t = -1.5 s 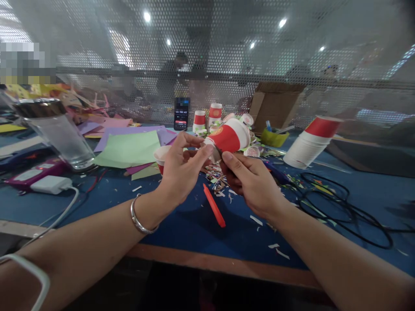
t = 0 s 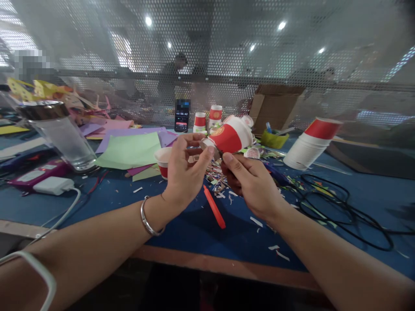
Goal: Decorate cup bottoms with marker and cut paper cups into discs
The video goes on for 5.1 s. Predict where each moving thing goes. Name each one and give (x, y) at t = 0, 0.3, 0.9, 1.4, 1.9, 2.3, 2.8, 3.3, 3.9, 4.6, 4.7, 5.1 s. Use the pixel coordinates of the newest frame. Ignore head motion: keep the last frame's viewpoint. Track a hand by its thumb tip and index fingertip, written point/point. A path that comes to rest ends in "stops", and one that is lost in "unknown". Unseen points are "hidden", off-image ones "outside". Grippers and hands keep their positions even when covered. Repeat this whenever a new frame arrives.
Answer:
red and white paper cup: (230, 137) (229, 138) (227, 141) (229, 139) (229, 138) (228, 141) (221, 144) (227, 143) (228, 142) (234, 141) stops
left hand: (213, 147)/(203, 140) (213, 150)/(204, 145) (214, 151)/(206, 149) (212, 147)/(203, 145) (214, 148)/(206, 148) (214, 150)/(207, 150) (212, 148)/(206, 148) (217, 151)/(204, 142) (217, 150)/(206, 144) (221, 156)/(208, 143) (222, 157)/(208, 147) (222, 156)/(208, 154)

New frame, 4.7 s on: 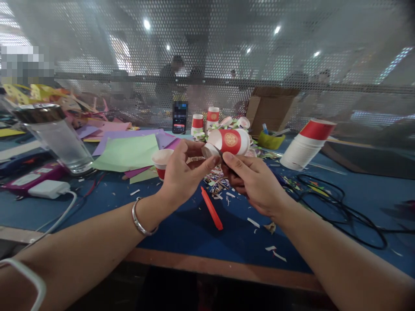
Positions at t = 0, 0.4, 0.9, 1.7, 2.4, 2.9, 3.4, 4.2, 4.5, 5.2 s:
red and white paper cup: (230, 143) (229, 142) (229, 143) (229, 140) (234, 136) (221, 167) (221, 167) (221, 167) (211, 167) (320, 92)
white cup bottom disc: (211, 153) (210, 154) (211, 153) (208, 155) (209, 157) (205, 153) (215, 157) (202, 191) (197, 201) (193, 199)
small dark metal snips: (221, 156) (220, 157) (220, 157) (217, 160) (217, 159) (218, 159) (231, 149) (235, 153) (231, 160) (368, 95)
left hand: (218, 159)/(204, 149) (218, 158)/(203, 156) (218, 156)/(205, 155) (208, 151)/(199, 151) (211, 152)/(201, 154) (212, 153)/(198, 149) (207, 151)/(215, 146) (208, 179)/(213, 182) (207, 184)/(207, 189) (208, 170)/(203, 175)
right hand: (222, 152)/(227, 175) (222, 152)/(230, 176) (222, 152)/(226, 175) (217, 158)/(225, 181) (218, 159)/(232, 180) (220, 156)/(235, 177) (231, 147)/(234, 161) (227, 157)/(230, 161) (223, 164)/(227, 166) (333, 100)/(340, 97)

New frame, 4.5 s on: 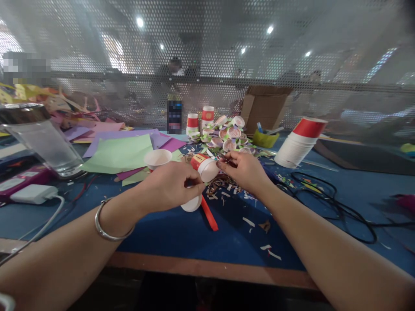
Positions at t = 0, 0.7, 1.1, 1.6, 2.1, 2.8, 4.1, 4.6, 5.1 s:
red and white paper cup: (204, 167) (311, 90) (336, 100) (327, 104) (329, 110) (312, 124) (296, 137) stops
red and white paper cup: (158, 160) (158, 160) (158, 160) (158, 160) (158, 160) (158, 160) (155, 166) (170, 146) (200, 167)
small dark metal snips: (225, 160) (357, 93) (368, 94) (353, 106) (340, 122) (349, 123) (307, 128) (225, 141) (229, 152)
left hand: (201, 184)/(201, 190) (201, 170)/(197, 175) (203, 172)/(199, 178) (205, 173)/(200, 181) (210, 176)/(205, 184) (209, 176)/(204, 183) (164, 176)/(161, 149) (180, 155)/(173, 136) (200, 149)/(206, 158)
right hand: (217, 164)/(222, 165) (324, 98)/(330, 95) (352, 108)/(364, 99) (343, 121)/(349, 111) (329, 127)/(336, 122) (335, 127)/(343, 120) (299, 132)/(303, 128) (217, 147)/(224, 158) (217, 161)/(225, 166)

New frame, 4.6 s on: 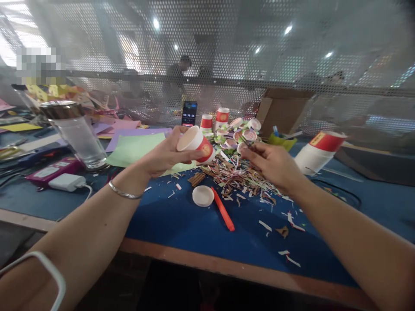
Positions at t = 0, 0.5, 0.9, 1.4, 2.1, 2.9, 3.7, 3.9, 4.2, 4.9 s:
red and white paper cup: (196, 145) (229, 166) (234, 175) (220, 154) (219, 150) (219, 152) (224, 158) (225, 159) (222, 161) (223, 164)
small dark metal snips: (247, 143) (254, 154) (260, 155) (247, 162) (240, 166) (241, 166) (242, 163) (241, 162) (241, 167) (239, 166)
left hand: (204, 154)/(195, 136) (226, 150)/(228, 159) (238, 179)/(236, 178) (228, 154)/(220, 149) (227, 159)/(217, 142) (225, 163)/(216, 145) (228, 170)/(219, 147) (229, 171)/(220, 150) (230, 171)/(220, 153) (227, 174)/(220, 158)
right hand: (239, 149)/(243, 160) (241, 162)/(247, 168) (247, 162)/(251, 169) (249, 160)/(245, 171) (241, 165)/(237, 176) (244, 166)/(241, 180) (244, 162)/(248, 183) (244, 162)/(244, 183) (242, 159)/(238, 179) (241, 161)/(240, 184)

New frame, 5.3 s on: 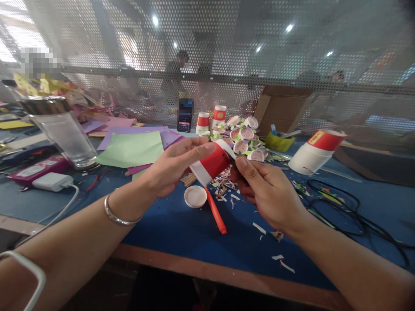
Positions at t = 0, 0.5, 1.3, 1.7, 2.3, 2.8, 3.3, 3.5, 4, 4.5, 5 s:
red and white paper cup: (213, 162) (215, 162) (212, 168) (215, 167) (218, 163) (216, 166) (213, 165) (212, 167) (213, 166) (213, 169) (208, 171)
small dark metal snips: (233, 163) (238, 163) (232, 166) (233, 167) (237, 163) (236, 168) (235, 170) (233, 170) (233, 170) (234, 167) (230, 171)
left hand: (218, 148)/(218, 152) (222, 155)/(216, 158) (223, 163)/(208, 165) (226, 168)/(210, 168) (229, 162)/(214, 165) (222, 158)/(223, 164) (222, 165)/(217, 158) (223, 167)/(217, 160) (222, 173)/(217, 154) (220, 162)/(221, 171) (223, 173)/(211, 177)
right hand: (236, 159)/(234, 183) (242, 160)/(240, 184) (235, 165)/(236, 189) (237, 164)/(239, 189) (240, 160)/(242, 186) (239, 164)/(241, 190) (237, 167)/(239, 192) (235, 168)/(239, 194) (235, 167)/(238, 191) (236, 166)/(240, 191) (233, 171)/(238, 195)

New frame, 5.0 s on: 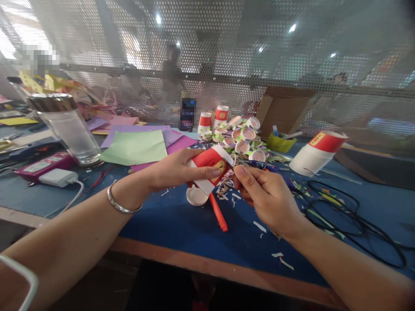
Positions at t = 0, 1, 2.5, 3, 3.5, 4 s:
left hand: (226, 171)/(213, 175) (219, 178)/(215, 157) (224, 175)/(217, 176) (216, 181)/(211, 176) (227, 180)/(215, 166) (225, 169)/(220, 173)

